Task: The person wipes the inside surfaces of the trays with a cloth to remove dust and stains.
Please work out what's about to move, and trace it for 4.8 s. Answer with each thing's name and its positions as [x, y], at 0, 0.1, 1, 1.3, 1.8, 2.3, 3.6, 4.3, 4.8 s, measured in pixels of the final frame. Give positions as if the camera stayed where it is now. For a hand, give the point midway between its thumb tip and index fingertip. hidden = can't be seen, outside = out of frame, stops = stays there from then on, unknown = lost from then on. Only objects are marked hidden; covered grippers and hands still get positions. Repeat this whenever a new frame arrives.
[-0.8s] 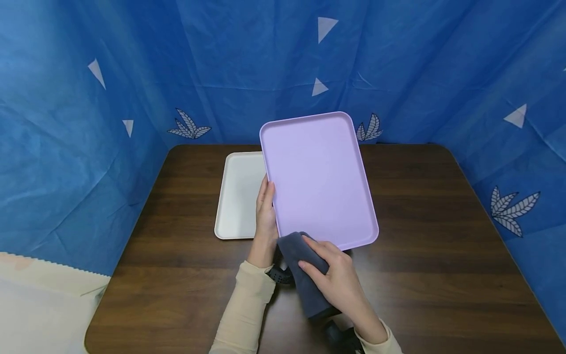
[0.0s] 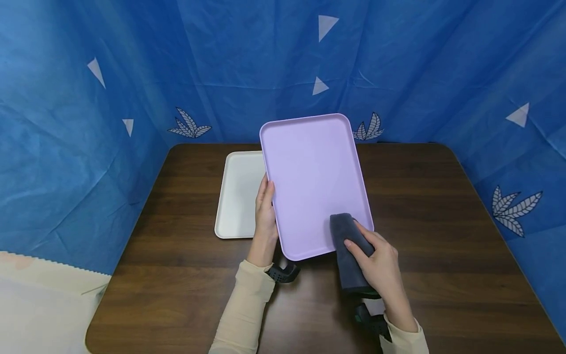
purple tray: [316, 184] [316, 184] [317, 189] [325, 194] [339, 194] [343, 194] stops
folded dark gray cloth: [353, 253] [358, 252] [380, 242] [399, 240] [402, 244] [399, 244] [391, 247] [387, 248] [386, 248]
left hand: [270, 173] [271, 173] [272, 175] [283, 178] [302, 175] [307, 175] [307, 170] [229, 180] [208, 192]
right hand: [352, 233] [357, 232] [385, 223] [409, 220] [411, 224] [407, 225] [397, 228] [393, 228] [391, 228]

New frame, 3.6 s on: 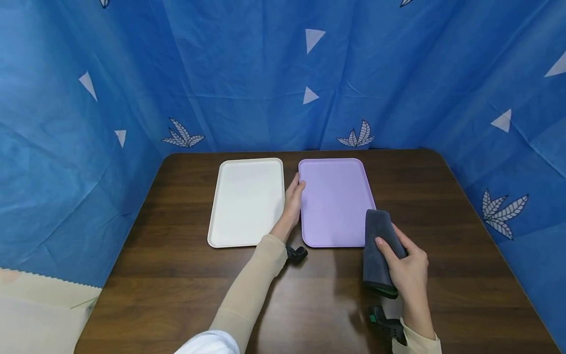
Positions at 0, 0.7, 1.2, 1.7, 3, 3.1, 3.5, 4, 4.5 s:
folded dark gray cloth: [382, 252] [378, 252] [377, 252] [376, 255] [371, 254] stops
left hand: [299, 177] [221, 188] [200, 200] [208, 208] [216, 206] [220, 205] [220, 201] stops
right hand: [387, 232] [383, 232] [382, 233] [381, 234] [374, 234] stops

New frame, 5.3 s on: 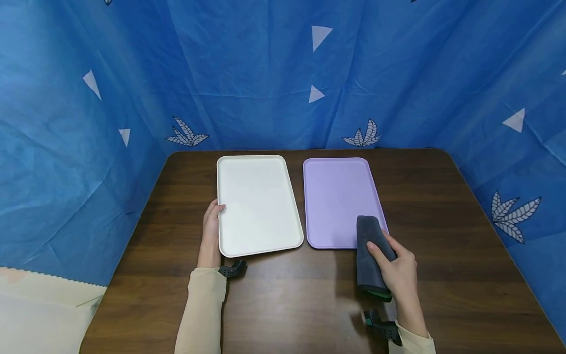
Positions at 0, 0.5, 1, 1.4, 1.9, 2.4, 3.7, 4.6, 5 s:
white tray: [256, 204] [264, 193] [289, 180] [297, 182] [299, 182] [303, 182] [306, 185] [299, 183] [297, 182]
folded dark gray cloth: [375, 257] [378, 248] [386, 207] [367, 171] [339, 147] [333, 145] [279, 156] [314, 159] [325, 161]
left hand: [221, 202] [224, 192] [244, 179] [251, 181] [253, 181] [257, 182] [262, 183] [253, 182] [252, 182]
right hand: [377, 237] [382, 227] [393, 186] [370, 146] [342, 121] [336, 119] [274, 134] [313, 136] [326, 137]

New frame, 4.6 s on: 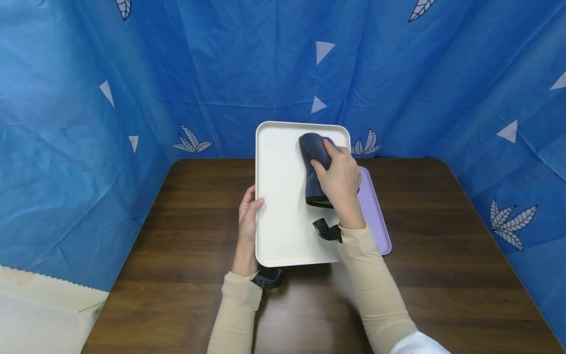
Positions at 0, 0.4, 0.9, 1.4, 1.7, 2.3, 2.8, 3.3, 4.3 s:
folded dark gray cloth: [319, 170] [330, 172] [328, 172] [309, 177] [297, 182] [288, 187] [308, 184] [324, 183] [306, 188]
right hand: [318, 148] [331, 148] [332, 149] [308, 155] [293, 161] [284, 166] [307, 162] [328, 161] [307, 166]

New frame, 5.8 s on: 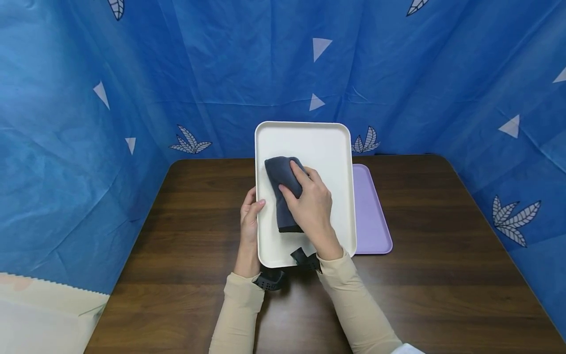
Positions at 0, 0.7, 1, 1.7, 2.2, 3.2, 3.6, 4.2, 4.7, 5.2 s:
folded dark gray cloth: [289, 194] [323, 192] [325, 193] [302, 197] [281, 203] [303, 203] [323, 202] [326, 203] [307, 206] [285, 212]
right hand: [285, 173] [326, 170] [328, 171] [300, 176] [275, 183] [301, 182] [324, 181] [329, 181] [307, 184] [279, 193]

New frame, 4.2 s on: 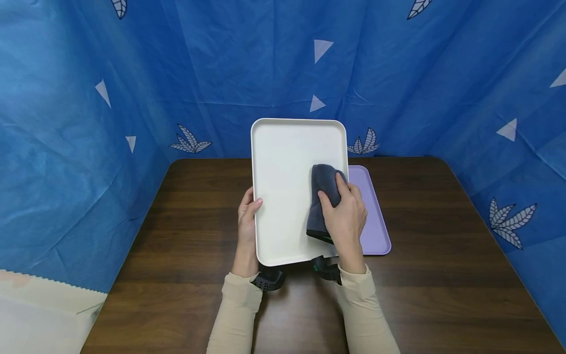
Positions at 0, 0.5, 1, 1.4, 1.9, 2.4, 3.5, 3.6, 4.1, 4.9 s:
folded dark gray cloth: [326, 204] [307, 206] [286, 212] [286, 214] [300, 212] [323, 209] [305, 214] [300, 215] [280, 216] [293, 218]
right hand: [329, 182] [307, 184] [279, 193] [278, 195] [296, 193] [323, 188] [306, 193] [300, 194] [276, 197] [289, 199]

